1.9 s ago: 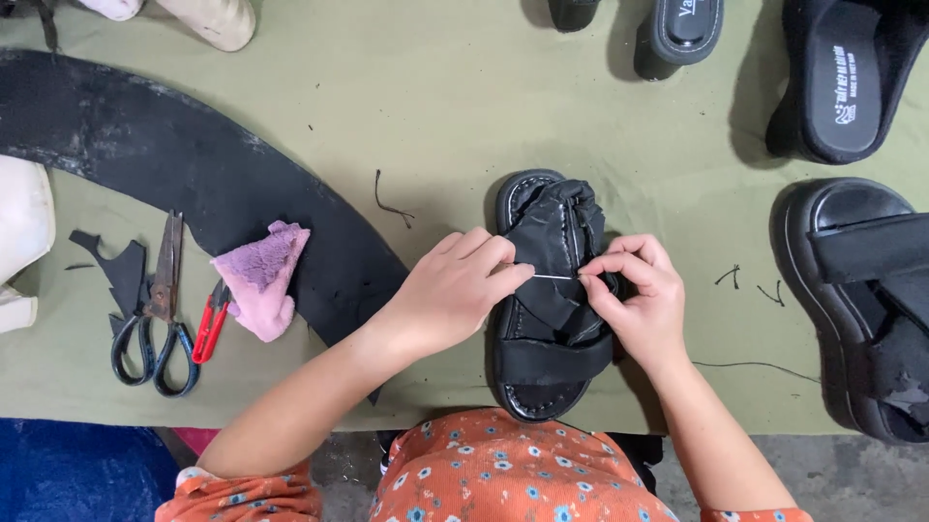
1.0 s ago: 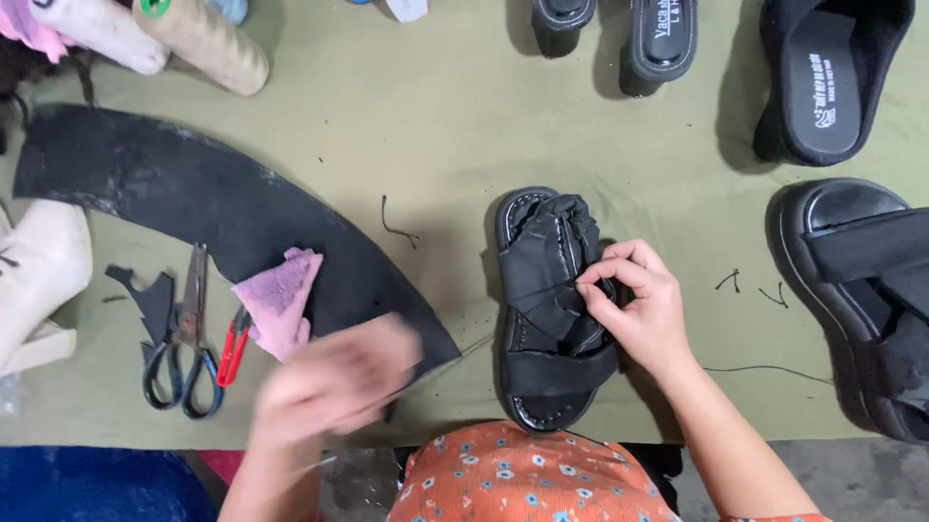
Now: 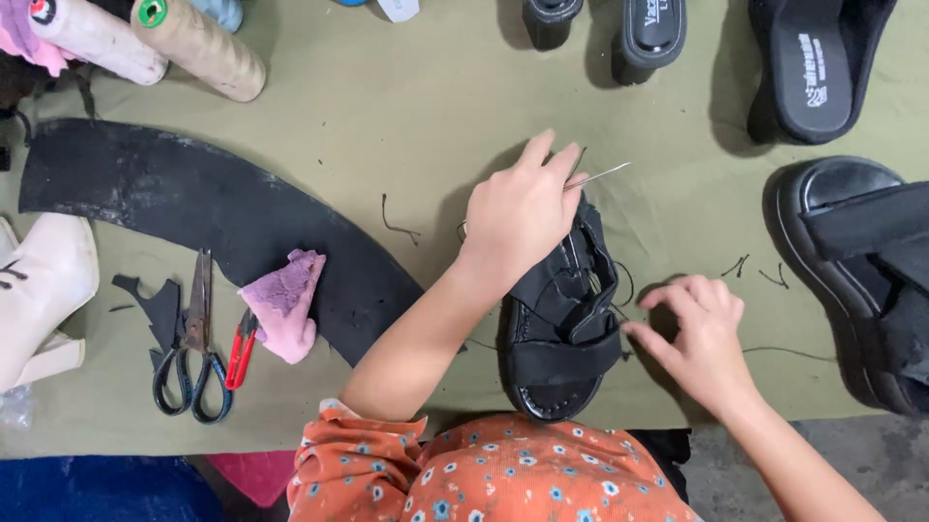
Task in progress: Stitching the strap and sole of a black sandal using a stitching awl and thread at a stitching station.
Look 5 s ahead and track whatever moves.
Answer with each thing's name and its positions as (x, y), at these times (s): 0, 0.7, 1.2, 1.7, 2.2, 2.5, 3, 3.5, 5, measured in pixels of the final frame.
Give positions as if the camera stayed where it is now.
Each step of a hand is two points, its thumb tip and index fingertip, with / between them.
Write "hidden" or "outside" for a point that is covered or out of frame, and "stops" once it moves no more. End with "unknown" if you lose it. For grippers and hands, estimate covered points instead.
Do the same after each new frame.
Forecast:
black strappy sandal: (557, 300) (562, 296) (559, 303) (555, 321) (554, 311) (548, 312) (547, 297) (530, 275) (530, 275)
wooden-handled stitching awl: (559, 188) (565, 200) (563, 218) (565, 240) (512, 231) (495, 246) (511, 308) (508, 315) (465, 304)
long black thread: (627, 307) (753, 331) (772, 340) (788, 354) (707, 361) (690, 379) (690, 379) (762, 319) (732, 301)
left hand: (577, 184)/(568, 162) (588, 203)/(555, 201) (591, 206)/(551, 220) (599, 233)/(557, 235) (549, 221)/(511, 234) (533, 239)/(509, 191) (533, 291)/(529, 275) (523, 302)/(513, 313) (478, 307)/(466, 314)
right hand: (630, 331)/(647, 310) (677, 272)/(675, 280) (701, 335)/(696, 340) (741, 355)/(740, 369) (903, 441)/(894, 467) (794, 357)/(775, 333) (576, 272)/(593, 253) (632, 273)/(606, 268) (678, 271)/(677, 286)

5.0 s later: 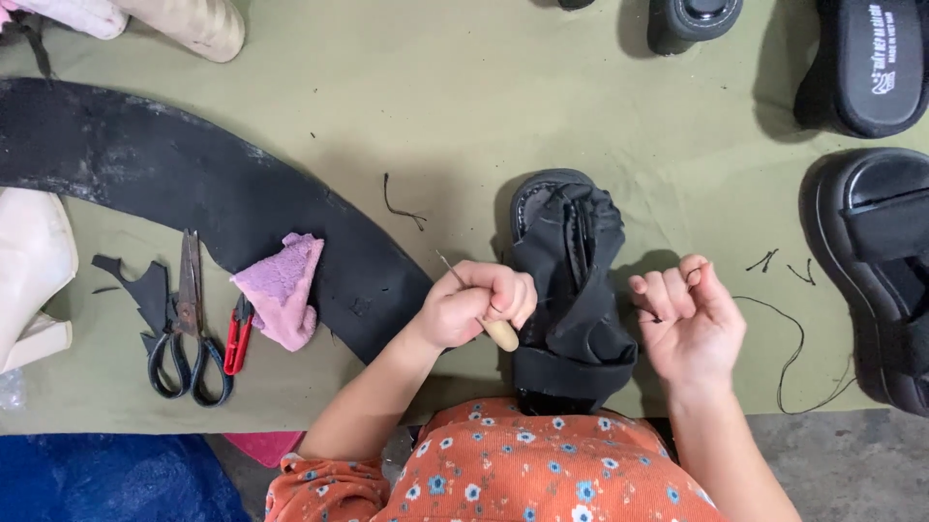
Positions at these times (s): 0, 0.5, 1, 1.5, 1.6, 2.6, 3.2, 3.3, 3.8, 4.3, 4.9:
black strappy sandal: (569, 294) (569, 294) (569, 294) (569, 294) (543, 297) (546, 310) (500, 303) (498, 303) (485, 304) (486, 290) (474, 291)
wooden-handled stitching awl: (480, 306) (412, 292) (262, 323) (202, 365) (193, 371) (473, 276) (420, 276) (420, 277) (420, 279) hidden hidden
long black thread: (762, 304) (748, 282) (776, 298) (638, 258) (729, 264) (682, 297) (682, 297) (682, 297) (682, 297) (682, 297) (657, 290)
left hand: (494, 309)/(482, 317) (418, 288)/(412, 293) (251, 318)/(247, 324) (196, 362)/(186, 373) (198, 352)/(198, 360) (518, 266)/(504, 283) (426, 245)/(420, 270) (426, 246)/(420, 268) (418, 237)/(435, 264) (475, 257)/(454, 275) (462, 259)/(467, 255)
right hand: (707, 270)/(705, 287) outside unknown

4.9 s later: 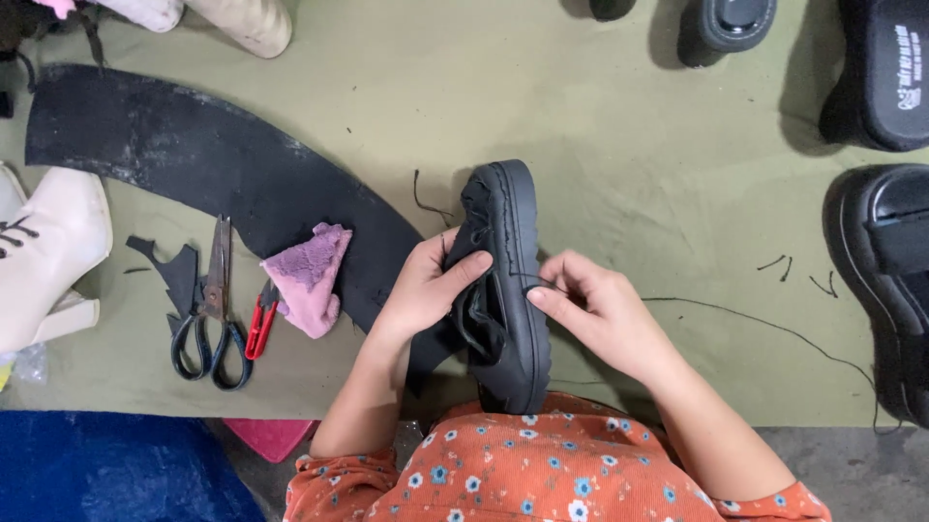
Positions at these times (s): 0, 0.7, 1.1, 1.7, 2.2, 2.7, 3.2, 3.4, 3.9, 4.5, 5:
black strappy sandal: (505, 287) (514, 287) (517, 287) (527, 281) (523, 282) (530, 282) (527, 283) (526, 284) (545, 281) stops
wooden-handled stitching awl: hidden hidden hidden hidden hidden (434, 272) (440, 266) (438, 263) (429, 254) (453, 285) (476, 315)
long black thread: (679, 300) (689, 321) (742, 342) (702, 321) (693, 314) (693, 310) (693, 310) (696, 313) (694, 315) (647, 256) (700, 254)
left hand: (491, 259)/(495, 255) (491, 258)/(498, 253) (491, 257)/(489, 264) (513, 248)/(495, 263) (502, 244)/(477, 269) (472, 268)/(479, 270) (464, 266)/(462, 279) (458, 264)/(459, 278) (461, 245)/(478, 240) (389, 254)/(410, 247) (467, 311)/(511, 272)
right hand: (537, 293)/(545, 279) (562, 262)/(583, 266) (553, 281)/(561, 303) (610, 223)/(610, 273) (608, 240)/(604, 285) (618, 254)/(609, 292) (625, 248)/(624, 288) (624, 259)/(624, 298) (634, 244)/(636, 282) (749, 248)/(742, 265) (785, 273)/(850, 251)

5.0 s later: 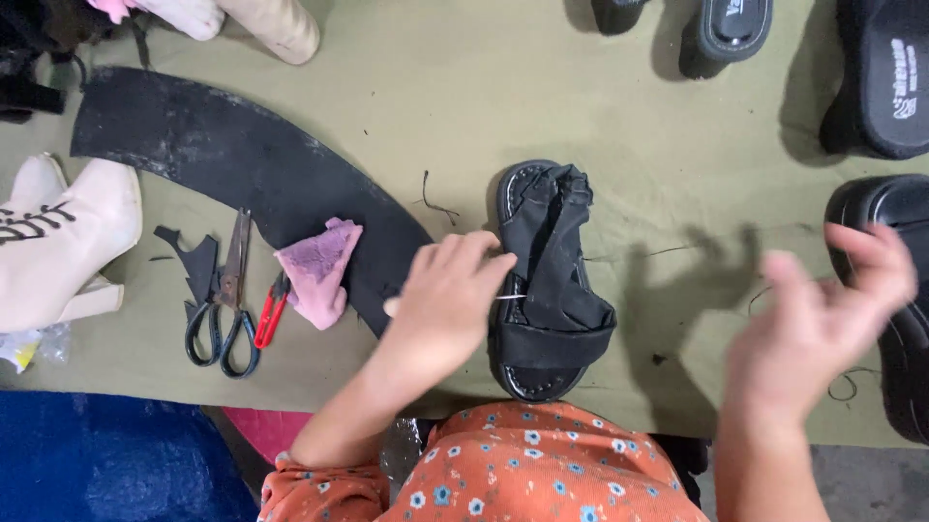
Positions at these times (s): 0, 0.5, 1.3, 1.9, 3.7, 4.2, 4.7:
wooden-handled stitching awl: (472, 300) (482, 327) (491, 352) (371, 322) hidden (469, 271) (527, 284)
long black thread: (690, 246) (726, 273) (726, 273) (723, 269) hidden (728, 275) (728, 275)
left hand: (463, 295)/(508, 260) (539, 333)/(624, 316) (491, 336)/(549, 281) (345, 262)/(357, 241) unknown
right hand: (769, 262)/(832, 240) (750, 327)/(793, 286) (594, 291)/(588, 294) (591, 317)/(585, 296) (561, 331)/(579, 295) (559, 336)/(590, 296) (558, 332)/(596, 299)

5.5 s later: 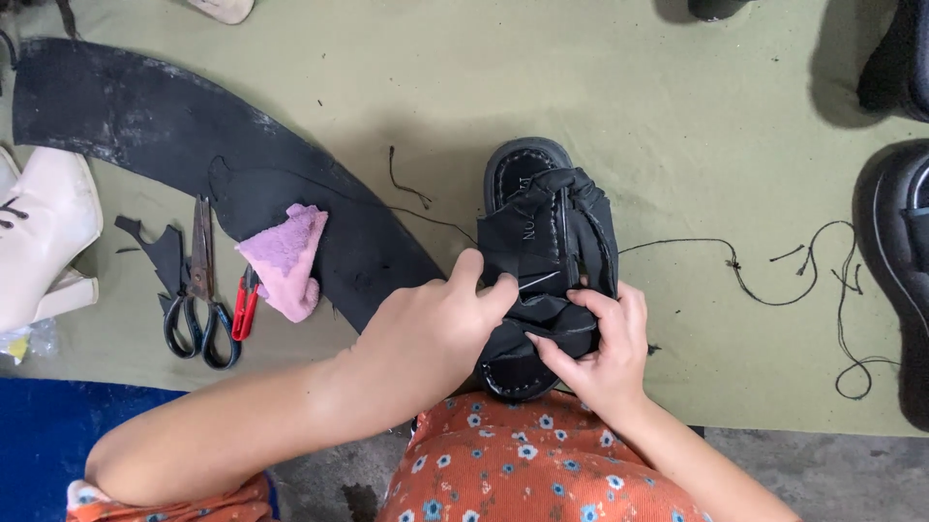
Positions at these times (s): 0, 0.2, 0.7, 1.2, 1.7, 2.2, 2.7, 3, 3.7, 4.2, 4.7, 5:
wooden-handled stitching awl: (508, 290) (517, 291) (518, 291) (519, 295) (521, 289) (528, 277) (520, 277) (530, 271) (532, 272) (541, 269) (542, 268) (554, 278)
left hand: (488, 308)/(512, 283) (492, 305)/(514, 284) (489, 299)/(506, 278) (469, 325)/(506, 279) (489, 309)/(481, 309) (492, 308)/(493, 304) (514, 294)/(494, 298) (495, 296)/(497, 278) (513, 296)/(503, 292) (507, 298)/(510, 293) (528, 287)/(510, 292) (522, 289)/(521, 286)
right hand: (538, 329)/(572, 296) (538, 331)/(578, 294) (538, 330)/(572, 294) (537, 330)/(566, 294) (541, 340)/(564, 299) (551, 329)/(566, 301) (555, 324)/(564, 296) stops

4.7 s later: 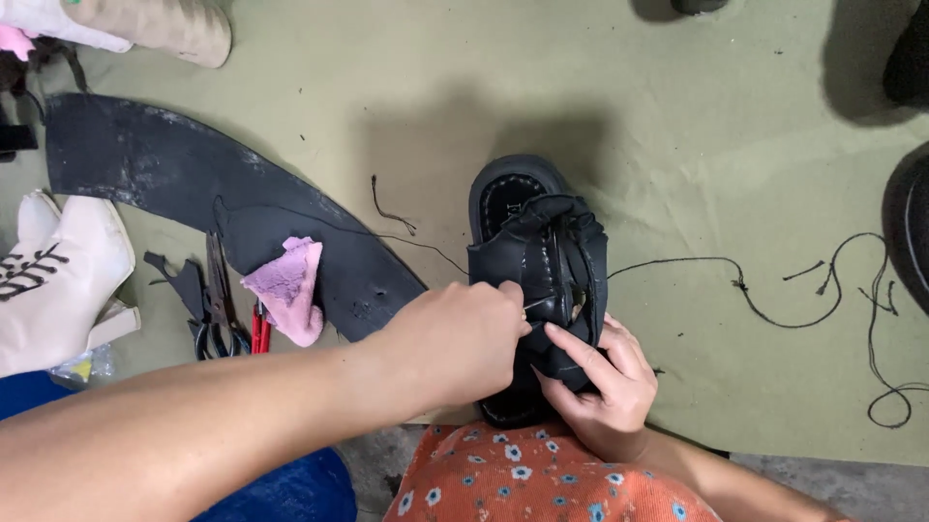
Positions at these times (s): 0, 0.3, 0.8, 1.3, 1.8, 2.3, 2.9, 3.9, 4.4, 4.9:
black strappy sandal: (534, 289) (540, 288) (524, 302) (493, 329) (494, 334) (514, 327) (502, 330) (528, 333) stops
wooden-handled stitching awl: (525, 309) (540, 318) (506, 328) (469, 339) (474, 325) (508, 315) (495, 323) (517, 328) stops
long black thread: (740, 284) (740, 284) (740, 284) (740, 284) (623, 222) (642, 208) (607, 230) (659, 255) (738, 222) (599, 234)
left hand: (510, 331)/(494, 335) (506, 331)/(506, 326) (497, 334)/(490, 333) (467, 360)/(452, 365) (473, 361)/(451, 354) (468, 346)/(465, 325) (467, 346)/(473, 329) (490, 352)/(513, 330) (493, 360)/(508, 324) (488, 359)/(509, 330)
right hand: (547, 356)/(554, 331) (554, 357)/(554, 330) (499, 468)/(484, 381) (579, 429)/(583, 323) (645, 258)/(626, 281) (603, 216)/(592, 225) (579, 275)/(556, 257) (622, 251)/(624, 254) (908, 199)/(848, 254) (577, 265)/(575, 274)

